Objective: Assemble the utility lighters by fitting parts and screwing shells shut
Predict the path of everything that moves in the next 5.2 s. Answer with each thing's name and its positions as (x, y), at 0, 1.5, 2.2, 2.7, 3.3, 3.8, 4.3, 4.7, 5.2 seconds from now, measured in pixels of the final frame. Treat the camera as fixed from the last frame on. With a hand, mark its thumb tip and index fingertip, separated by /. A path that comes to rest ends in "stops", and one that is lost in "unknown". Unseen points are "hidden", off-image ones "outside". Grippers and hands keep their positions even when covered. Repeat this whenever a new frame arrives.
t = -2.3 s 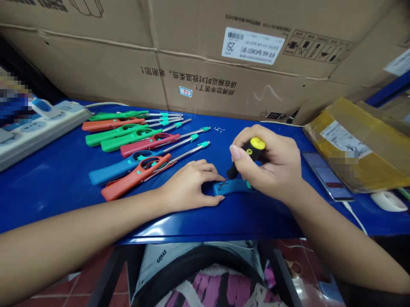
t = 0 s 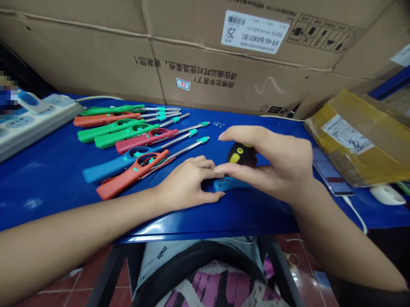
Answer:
black and yellow screwdriver: (237, 159) (239, 159) (239, 154) (246, 155) (239, 157) (249, 155) (241, 159) (239, 154) (237, 160)
right hand: (223, 171)/(212, 143) (253, 166)/(232, 143) (248, 159)/(226, 128) (240, 161)/(237, 143) (242, 157)/(220, 141) (243, 161)/(234, 132) (247, 166)/(228, 144) (244, 160)/(230, 141) (248, 155)/(224, 148)

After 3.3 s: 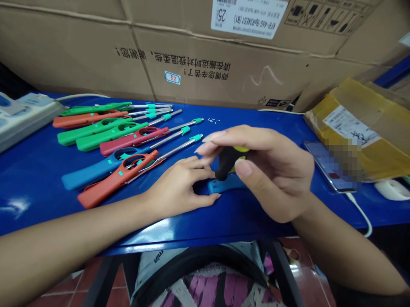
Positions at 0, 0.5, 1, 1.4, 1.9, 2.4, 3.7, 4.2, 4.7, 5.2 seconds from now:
black and yellow screwdriver: (227, 160) (238, 159) (227, 164) (227, 157) (223, 164) (235, 160) (222, 159) (224, 160) (218, 164) (218, 165)
blue utility lighter: (236, 182) (228, 185) (237, 182) (232, 183) (236, 181) (227, 186) (234, 182) (229, 183) stops
right hand: (232, 159)/(203, 142) (232, 165)/(216, 130) (236, 171)/(207, 146) (234, 163)/(214, 142) (239, 157)/(205, 151) (218, 174)/(222, 144) (235, 162)/(216, 139) (221, 171)/(213, 152) (215, 176)/(201, 151) (223, 178)/(209, 151)

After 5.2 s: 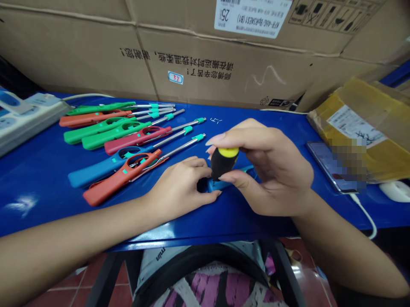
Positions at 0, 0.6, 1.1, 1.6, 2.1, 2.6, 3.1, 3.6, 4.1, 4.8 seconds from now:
black and yellow screwdriver: (222, 164) (221, 165) (252, 125) (245, 114) (233, 132) stops
blue utility lighter: (231, 182) (228, 184) (234, 180) (223, 185) (218, 176) (201, 138) (207, 150) (208, 154) (208, 157) (211, 156)
left hand: (217, 189)/(217, 181) (216, 189)/(217, 180) (210, 196)/(209, 184) (209, 199)/(212, 173) (209, 181)/(211, 171) (201, 149)/(196, 134) (204, 158)/(200, 143) (208, 165)/(207, 153) (208, 168)/(208, 159) (211, 154)/(198, 172)
right hand: (226, 176)/(213, 149) (223, 181)/(208, 149) (268, 111)/(277, 84) (258, 106)/(256, 111) (243, 134)/(238, 129) (258, 136)/(249, 130) (242, 145)/(238, 143) (234, 153)/(229, 150) (235, 155)/(228, 154) (232, 159)/(232, 163)

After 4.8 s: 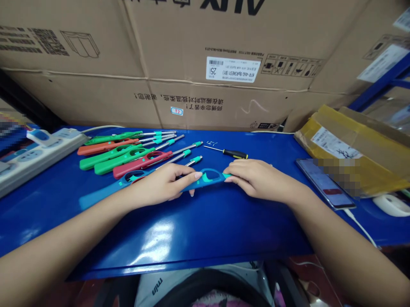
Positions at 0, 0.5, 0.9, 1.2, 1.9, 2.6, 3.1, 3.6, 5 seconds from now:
blue utility lighter: (205, 178) (206, 184) (202, 176) (222, 142) (256, 134) stops
orange lighter cover shell half: (126, 195) (126, 195) (126, 195) hidden hidden (144, 188) (190, 198) (212, 201) (208, 177)
orange lighter base shell half: hidden hidden hidden hidden hidden hidden hidden (215, 207) (208, 200)
metal lighter nozzle tube with teal collar: (189, 165) (189, 165) (189, 165) hidden hidden (183, 170) (221, 193) hidden hidden
left hand: (206, 176)/(196, 192) (208, 186)/(195, 200) (206, 179)/(195, 189) (221, 145)/(219, 147) (254, 138)/(254, 130) (156, 196)/(141, 192) (188, 205)/(187, 204) (209, 219)/(217, 190) (199, 210)/(199, 196)
right hand: (225, 180)/(226, 183) (227, 184)/(229, 189) (220, 180)/(217, 179) (216, 192)/(214, 194) (212, 188)/(213, 192) (218, 181)/(204, 177) (221, 185)/(213, 179) (233, 206)/(240, 200) (219, 187)/(220, 185)

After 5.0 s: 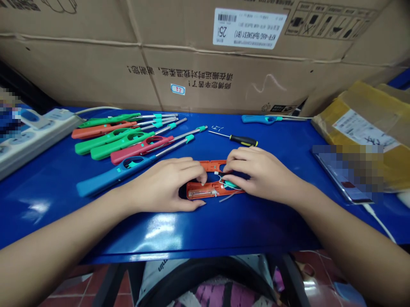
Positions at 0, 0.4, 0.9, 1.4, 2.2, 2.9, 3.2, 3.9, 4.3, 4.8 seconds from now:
orange lighter base shell half: (213, 190) (213, 190) (212, 192) (212, 191) (210, 192) (218, 203) (218, 203) (215, 196) (216, 183) (219, 187)
teal plastic trigger: (229, 184) (230, 183) (228, 181) (229, 171) (229, 171) (229, 171) (229, 169) (222, 169) (228, 153) (221, 162)
clear lighter gas tank with igniter: (202, 193) (204, 192) (201, 179) (205, 179) (207, 179) (206, 175) (201, 176) (206, 173) (203, 165) (202, 166)
metal lighter nozzle tube with teal collar: hidden (252, 186) (248, 186) (259, 183) (260, 181) (263, 178) (304, 178) stops
left hand: (202, 201)/(202, 186) (203, 195)/(201, 193) (201, 182)/(199, 180) (200, 205)/(196, 187) (200, 201)/(205, 188) (202, 218)/(206, 197) (202, 179)/(203, 174) (205, 207)/(207, 193) (205, 192)/(206, 181) (218, 159)/(220, 159)
right hand: (225, 177)/(226, 175) (239, 191)/(231, 183) (239, 177)/(241, 183) (249, 193)/(250, 188) (250, 185)/(251, 191) (248, 182)/(246, 178) (236, 167)/(246, 169) (235, 171)/(237, 174) (236, 161)/(238, 163) (230, 168)/(231, 168)

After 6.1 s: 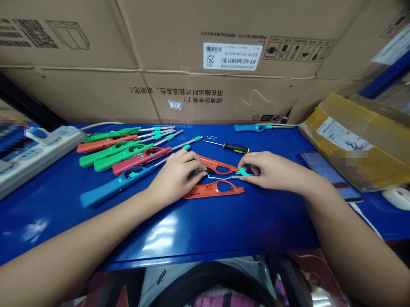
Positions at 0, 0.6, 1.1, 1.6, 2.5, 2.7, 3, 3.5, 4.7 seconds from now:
teal plastic trigger: (242, 172) (249, 180) (249, 186) (239, 177) (223, 185) (222, 184) (225, 185) (226, 185) (220, 185)
clear lighter gas tank with igniter: (197, 173) (197, 174) (203, 185) (203, 182) (201, 170) stops
metal lighter nozzle tube with teal collar: (238, 177) (243, 183) (244, 190) (252, 190) hidden hidden hidden hidden hidden
left hand: (206, 172)/(205, 173) (207, 173)/(207, 173) (209, 184)/(209, 185) (207, 183)/(210, 183) (214, 185)/(218, 185) (213, 184)/(216, 184) (213, 184)/(216, 184) (214, 196)/(221, 187) (212, 194)/(213, 187)
right hand: (243, 178)/(243, 175) (253, 186)/(246, 185) (255, 190)/(246, 192) (237, 187)/(235, 180) (220, 197)/(220, 188) (225, 189)/(218, 186) (224, 186)/(220, 183) (223, 188)/(226, 182) (220, 187)/(220, 182)

